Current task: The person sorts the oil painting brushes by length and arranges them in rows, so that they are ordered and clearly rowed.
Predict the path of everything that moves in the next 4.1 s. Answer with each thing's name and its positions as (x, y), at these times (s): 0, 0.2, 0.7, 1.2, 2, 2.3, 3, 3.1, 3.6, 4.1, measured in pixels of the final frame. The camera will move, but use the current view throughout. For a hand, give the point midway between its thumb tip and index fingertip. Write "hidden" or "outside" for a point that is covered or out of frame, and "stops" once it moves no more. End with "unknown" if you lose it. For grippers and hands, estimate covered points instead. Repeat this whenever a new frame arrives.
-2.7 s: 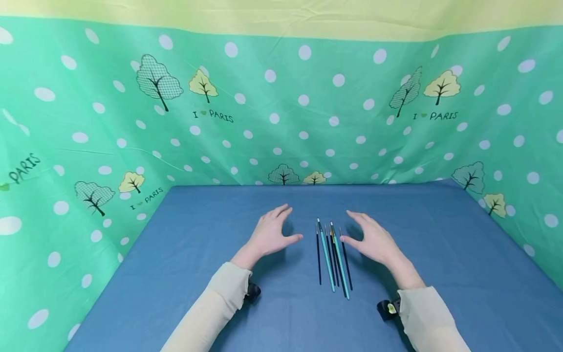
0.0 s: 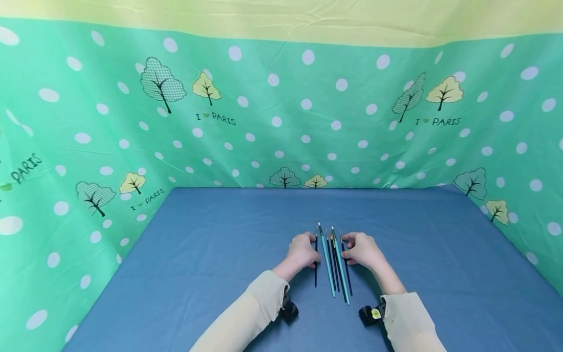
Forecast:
thin black paintbrush: (316, 259) (315, 258) (310, 255) (300, 243) (284, 232) (278, 229) (262, 223) (261, 221) (254, 219) (255, 218)
left hand: (316, 250) (314, 249) (309, 244) (300, 235) (282, 226) (276, 222) (260, 215) (258, 215) (252, 215) (252, 214)

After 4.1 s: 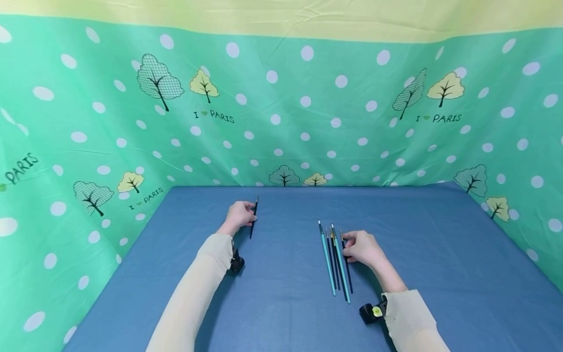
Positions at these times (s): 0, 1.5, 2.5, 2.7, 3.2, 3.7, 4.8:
left hand: (252, 212) (250, 213) (266, 220) (275, 225) (297, 236) (313, 241) (324, 241)

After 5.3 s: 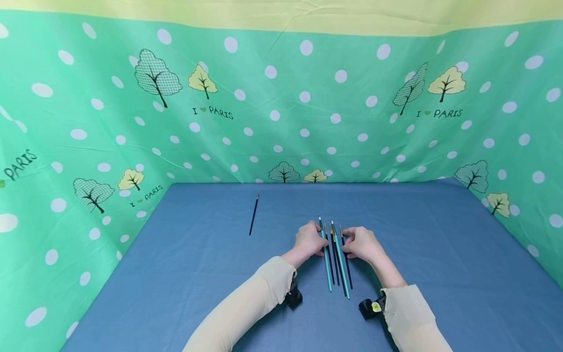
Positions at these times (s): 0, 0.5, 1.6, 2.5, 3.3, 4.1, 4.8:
long teal paintbrush: (325, 254) (325, 254) (319, 253) (302, 257) (280, 265) (259, 274) (243, 280)
left hand: (323, 238) (323, 238) (319, 235) (304, 239) (282, 245) (259, 254) (243, 260)

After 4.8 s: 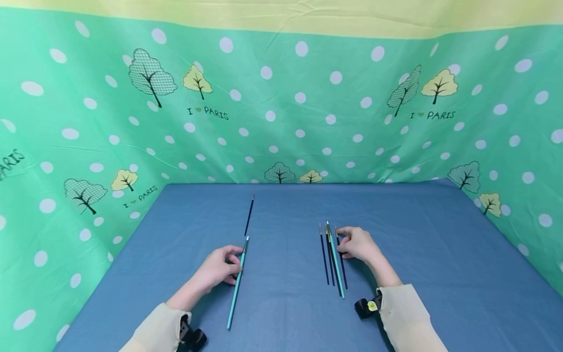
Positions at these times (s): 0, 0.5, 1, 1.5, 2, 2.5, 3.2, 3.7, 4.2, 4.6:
left hand: (239, 261) (236, 263) (237, 263) (236, 261) (249, 247) (267, 241) (300, 245) (319, 245) (324, 245) (324, 244)

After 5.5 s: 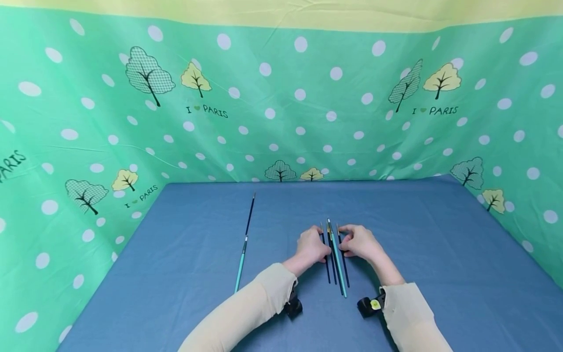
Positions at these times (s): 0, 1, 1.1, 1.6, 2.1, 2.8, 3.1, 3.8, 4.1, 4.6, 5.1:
short dark paintbrush: (326, 254) (321, 253) (321, 253) (312, 249) (301, 242) (281, 223) (275, 216) (267, 213) (263, 213) stops
left hand: (324, 242) (322, 241) (322, 241) (313, 234) (300, 229) (278, 213) (271, 206) (265, 202) (261, 204) (257, 206) (258, 208)

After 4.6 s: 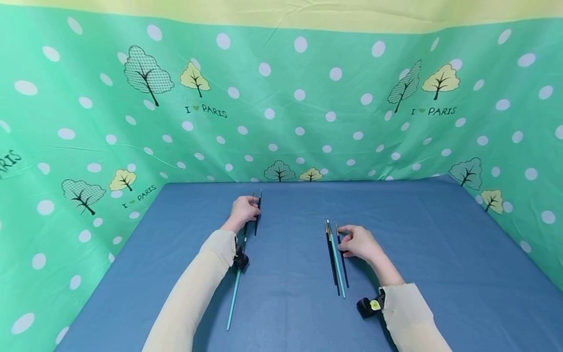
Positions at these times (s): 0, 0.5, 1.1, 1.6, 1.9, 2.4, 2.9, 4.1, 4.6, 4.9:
left hand: (255, 206) (257, 208) (258, 208) (260, 204) (272, 206) (289, 218) (308, 235) (329, 243) (323, 239) (323, 238)

